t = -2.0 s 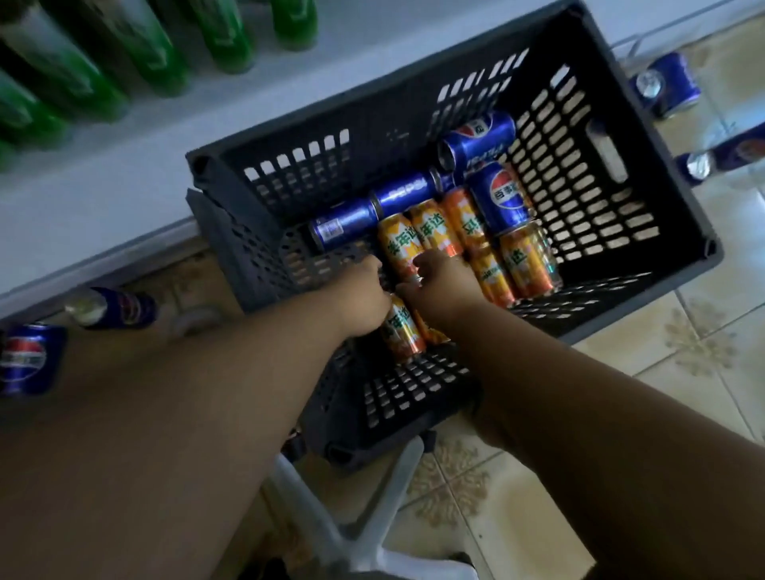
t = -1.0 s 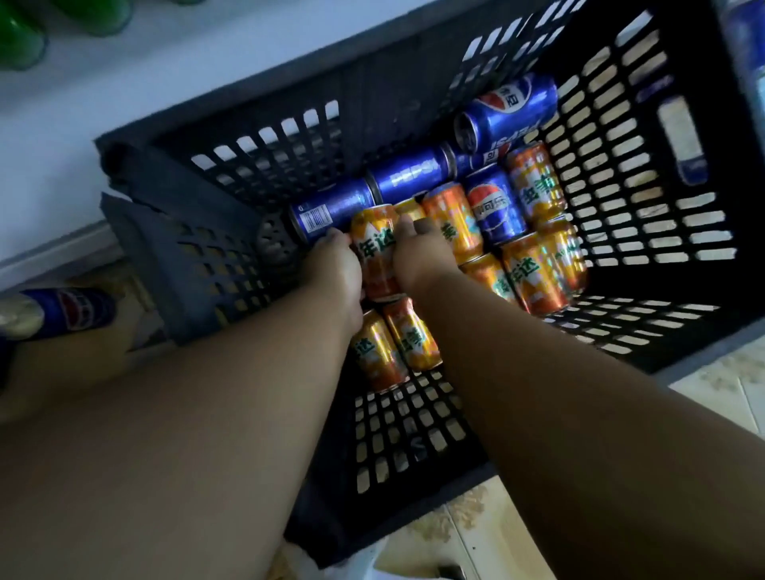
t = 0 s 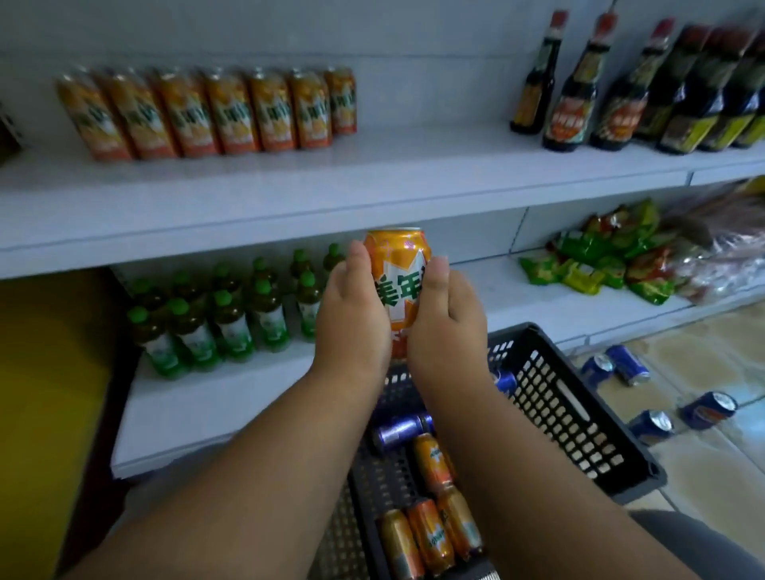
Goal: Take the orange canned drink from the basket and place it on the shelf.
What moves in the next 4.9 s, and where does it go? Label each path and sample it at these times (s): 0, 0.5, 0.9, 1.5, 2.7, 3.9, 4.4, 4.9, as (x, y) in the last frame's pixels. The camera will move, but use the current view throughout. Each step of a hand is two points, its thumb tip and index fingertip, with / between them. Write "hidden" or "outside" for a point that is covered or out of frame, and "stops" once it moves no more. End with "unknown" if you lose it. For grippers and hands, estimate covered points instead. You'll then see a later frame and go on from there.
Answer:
orange Mirinda can: (398, 287) (348, 151) (351, 118) (354, 110) (344, 105) hidden hidden hidden
orange Mirinda can: (454, 421) (454, 421) (454, 421) (454, 421) (454, 421) (454, 421) (454, 421) (415, 443)
left hand: (357, 241)/(393, 259) (290, 87)/(328, 106) (317, 65)/(336, 88) (326, 125)/(308, 100) (321, 130)/(314, 105) (445, 421)/(452, 380) (430, 452)/(416, 440) (392, 438)/(397, 455)
right hand: (442, 259)/(405, 290) (347, 118)/(340, 135) (326, 129)/(345, 110) (337, 129)/(351, 110) (328, 128)/(359, 100) (449, 423)/(463, 384) (429, 454)/(446, 437) (427, 441)/(427, 453)

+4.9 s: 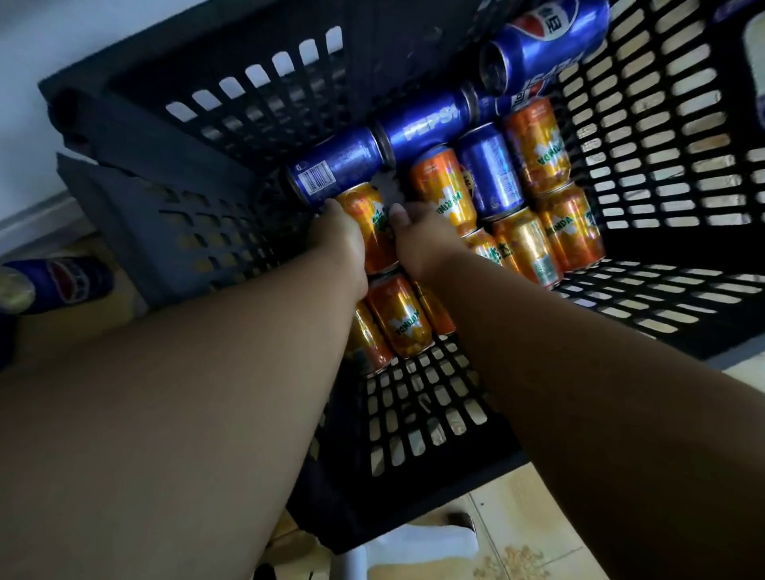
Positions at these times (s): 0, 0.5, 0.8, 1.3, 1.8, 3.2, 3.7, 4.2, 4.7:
orange Mirinda can: (368, 225) (380, 221) (411, 220) hidden hidden hidden hidden hidden hidden
left hand: (331, 199)/(347, 217) (330, 175)/(391, 205) (329, 141)/(421, 191) unknown
right hand: (395, 202)/(396, 213) (412, 187)/(407, 196) (490, 165)/(444, 190) unknown

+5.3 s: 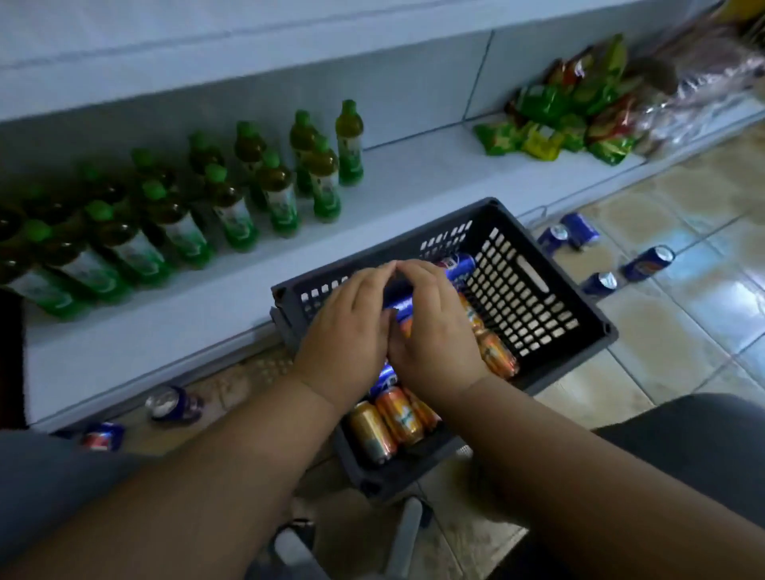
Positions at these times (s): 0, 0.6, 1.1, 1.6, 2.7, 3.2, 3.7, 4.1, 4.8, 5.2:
orange Mirinda can: (372, 432) (372, 432) (366, 433) (373, 431) (336, 382) outside hidden hidden hidden outside
left hand: (383, 313)/(385, 269) (376, 358)/(384, 342) unknown
right hand: (394, 314)/(399, 269) (384, 382)/(388, 349) (364, 424)/(361, 401) (368, 421)/(366, 404) (331, 293)/(320, 309) (18, 270)/(57, 266) unknown

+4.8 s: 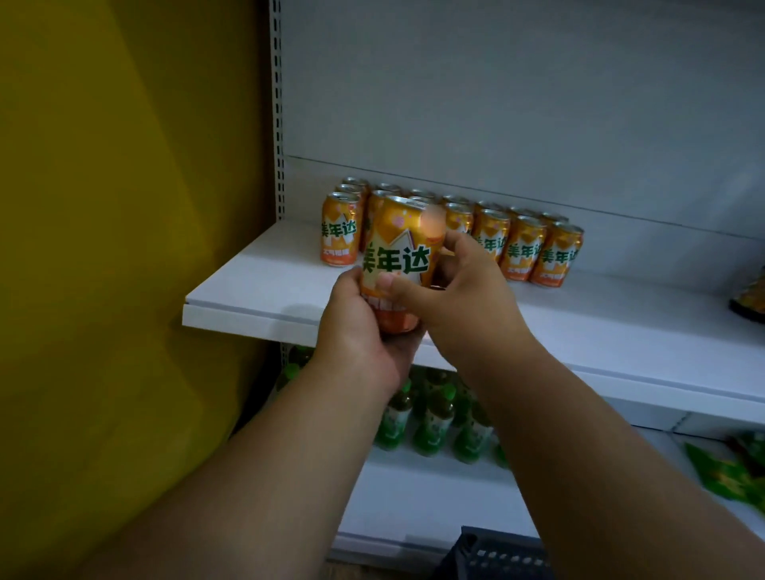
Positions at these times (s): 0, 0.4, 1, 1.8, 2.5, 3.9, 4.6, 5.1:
orange Mirinda can: (402, 263) (396, 241) (382, 240) stops
left hand: (370, 263)/(398, 259) (378, 246)/(388, 248) (346, 240)/(323, 223) (341, 241)/(324, 223) (562, 393)/(587, 350) outside outside outside
right hand: (376, 280)/(408, 237) (378, 253)/(399, 226) (368, 248)/(389, 225) (372, 244)/(388, 232) (579, 405)/(619, 346) outside outside outside

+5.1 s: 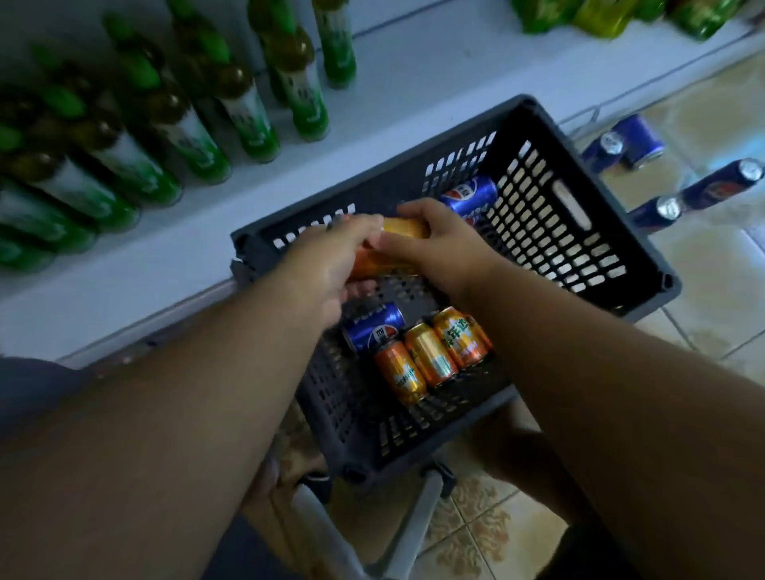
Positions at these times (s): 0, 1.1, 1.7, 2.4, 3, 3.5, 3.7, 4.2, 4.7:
orange Mirinda can: (385, 245) outside hidden hidden hidden hidden hidden hidden hidden
left hand: (379, 218)/(366, 223) outside outside unknown
right hand: (369, 241)/(390, 209) outside unknown

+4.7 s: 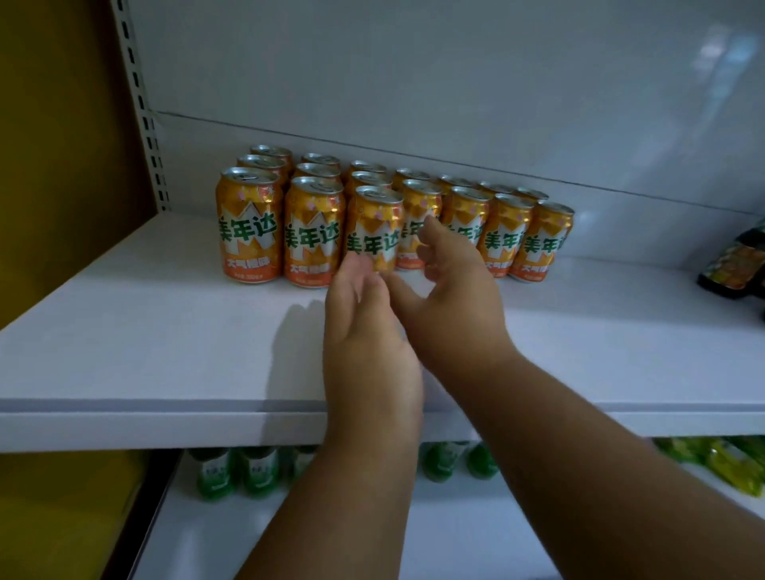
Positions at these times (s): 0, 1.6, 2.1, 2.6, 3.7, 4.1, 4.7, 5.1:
left hand: (372, 265)/(367, 231) outside unknown
right hand: (378, 272)/(414, 216) outside unknown

